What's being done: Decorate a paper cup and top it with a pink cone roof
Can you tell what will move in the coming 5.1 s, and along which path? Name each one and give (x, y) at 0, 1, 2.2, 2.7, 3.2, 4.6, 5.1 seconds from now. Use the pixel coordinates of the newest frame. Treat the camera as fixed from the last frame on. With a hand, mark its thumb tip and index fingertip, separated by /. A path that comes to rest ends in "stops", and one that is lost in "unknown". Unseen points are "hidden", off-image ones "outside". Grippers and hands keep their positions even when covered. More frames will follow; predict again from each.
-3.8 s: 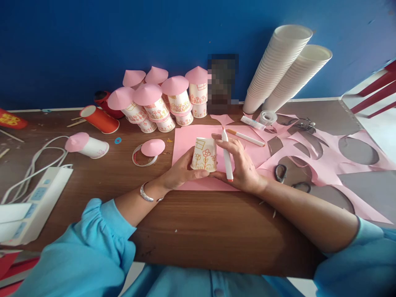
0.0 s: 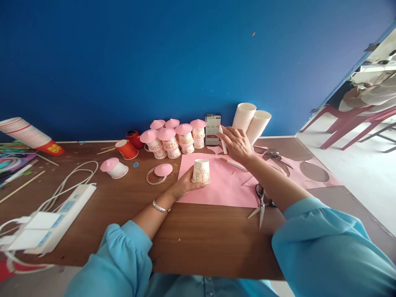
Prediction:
white marker with red end: (223, 141) (216, 177) (220, 179) (220, 177) (220, 177) (223, 194) (222, 176)
right hand: (223, 141)/(215, 135) (206, 187)/(209, 168) (205, 189)/(211, 171) (206, 193)/(212, 169) (206, 191)/(210, 169) (215, 197)/(205, 182) (207, 189)/(211, 168)

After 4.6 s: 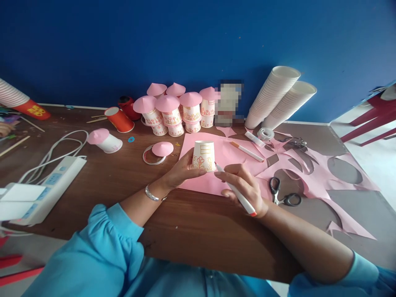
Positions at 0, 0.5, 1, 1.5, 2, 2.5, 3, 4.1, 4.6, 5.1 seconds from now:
white marker with red end: (237, 191) (236, 167) (233, 168) (239, 170) (237, 171) (233, 189) (231, 187) (231, 182) (237, 175) (235, 168)
left hand: (208, 172)/(209, 152) (206, 174)/(211, 152) (211, 180)/(214, 153) (207, 172)/(208, 150) (208, 171)/(206, 148) (208, 171)/(209, 150) (206, 170)/(209, 152) (208, 171)/(206, 148) (203, 168)/(208, 150) (202, 177)/(214, 156)
right hand: (225, 193)/(214, 172) (213, 178)/(223, 155) (213, 178)/(221, 154) (219, 175)/(226, 155) (219, 177)/(224, 156) (222, 198)/(212, 175) (220, 196)/(214, 172) (219, 188)/(215, 168) (224, 176)/(221, 162) (212, 180)/(221, 158)

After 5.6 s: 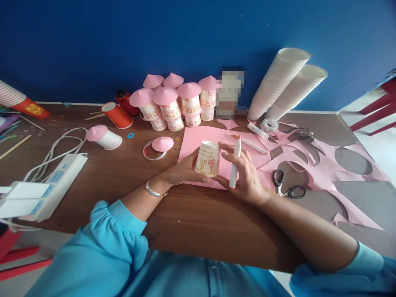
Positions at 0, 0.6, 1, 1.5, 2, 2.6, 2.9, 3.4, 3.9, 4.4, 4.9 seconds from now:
white paper cup with flower drawings: (207, 158) (211, 158) (211, 159) (206, 154) (203, 151) stops
white marker with red end: (235, 163) (238, 154) (233, 157) (238, 157) (244, 178) (237, 184) (235, 184) (234, 185) (235, 182) (237, 172) (235, 161)
left hand: (210, 182)/(217, 151) (206, 175)/(217, 151) (212, 179)/(218, 149) (207, 171)/(213, 148) (206, 167)/(209, 146) (208, 167)/(210, 147) (208, 167)/(210, 146) (208, 167)/(209, 147) (207, 166)/(210, 145) stops
right hand: (213, 177)/(220, 153) (215, 176)/(227, 142) (212, 174)/(220, 149) (216, 170)/(227, 143) (231, 176)/(221, 164) (222, 180)/(220, 174) (221, 179)/(217, 174) (220, 180)/(217, 174) (221, 176)/(218, 171) (224, 171)/(219, 159) (218, 167)/(221, 150)

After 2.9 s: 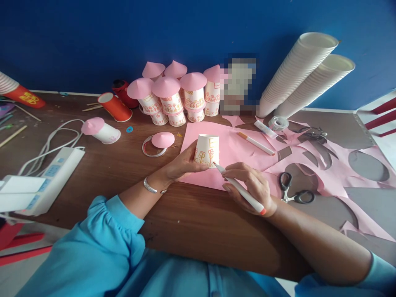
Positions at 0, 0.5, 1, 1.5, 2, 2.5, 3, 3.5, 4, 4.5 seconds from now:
white paper cup with flower drawings: (207, 151) (207, 151) (206, 150) (206, 151) (206, 151) (206, 151) (211, 158) (212, 154) (212, 156) (205, 150)
white marker with red end: (241, 190) (239, 190) (241, 187) (243, 176) (241, 163) (240, 161) (238, 162) (242, 161) stops
left hand: (211, 168)/(213, 144) (211, 168)/(213, 145) (210, 167)/(214, 144) (209, 166)/(212, 144) (207, 166)/(213, 145) (208, 167)/(213, 144) (213, 181)/(220, 149) (212, 175)/(218, 149) (215, 181)/(219, 151) (206, 169)/(215, 149)
right hand: (225, 183)/(222, 177) (224, 183)/(221, 178) (225, 179)/(223, 174) (229, 173)/(224, 161) (221, 167)/(226, 150) (217, 172)/(226, 148) (216, 176)/(225, 151) (217, 175)/(231, 147) (217, 177)/(230, 148) (219, 171)/(234, 146)

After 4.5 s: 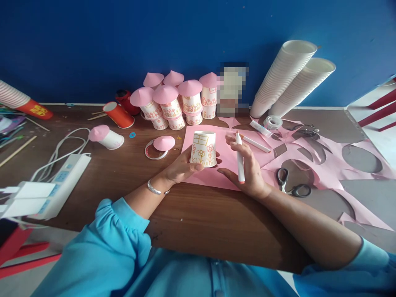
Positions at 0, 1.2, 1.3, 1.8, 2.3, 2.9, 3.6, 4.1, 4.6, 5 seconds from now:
white paper cup with flower drawings: (204, 149) (203, 149) (203, 149) (197, 139) (195, 138) (210, 151) (212, 153) (212, 153) (212, 154) (203, 143)
white marker with red end: (239, 158) (237, 159) (237, 158) (237, 160) (237, 160) (238, 157) (237, 157) (236, 157) (236, 157) (243, 170)
left hand: (205, 167)/(213, 148) (207, 169)/(211, 146) (207, 170)/(211, 147) (187, 148)/(207, 143) (179, 139)/(206, 144) (216, 172)/(213, 148) (212, 170)/(217, 146) (215, 173)/(216, 145) (215, 173)/(217, 146) (209, 161)/(208, 143)
right hand: (218, 169)/(229, 144) (217, 170)/(226, 145) (217, 170)/(226, 146) (217, 171)/(225, 146) (215, 172)/(223, 146) (216, 171)/(227, 144) (216, 171)/(226, 143) (216, 171)/(226, 144) (215, 171)/(225, 144) (227, 182)/(228, 153)

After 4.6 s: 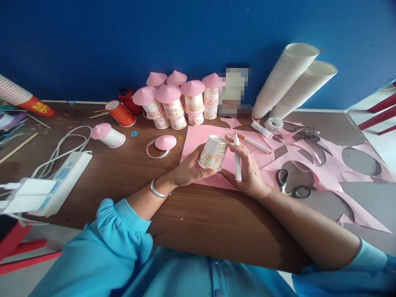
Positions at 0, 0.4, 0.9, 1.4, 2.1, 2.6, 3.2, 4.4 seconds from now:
white paper cup with flower drawings: (213, 153) (204, 143) (205, 148) (206, 147) (210, 149) (215, 156) (206, 149) (210, 154)
white marker with red end: (237, 158) (245, 170) (237, 184) (237, 183) (240, 154) (236, 159) (250, 168) (236, 166)
left hand: (216, 173)/(218, 146) (210, 161)/(209, 143) (212, 167)/(212, 147) (212, 166)/(211, 145) (207, 164)/(216, 149) (211, 172)/(221, 149) (214, 166)/(209, 142) (220, 171)/(210, 145)
right hand: (216, 171)/(227, 144) (228, 182)/(229, 153) (224, 181)/(219, 169) (226, 189)/(216, 172) (218, 170)/(232, 142) (217, 171)/(226, 150) (234, 166)/(230, 158) (217, 176)/(226, 171)

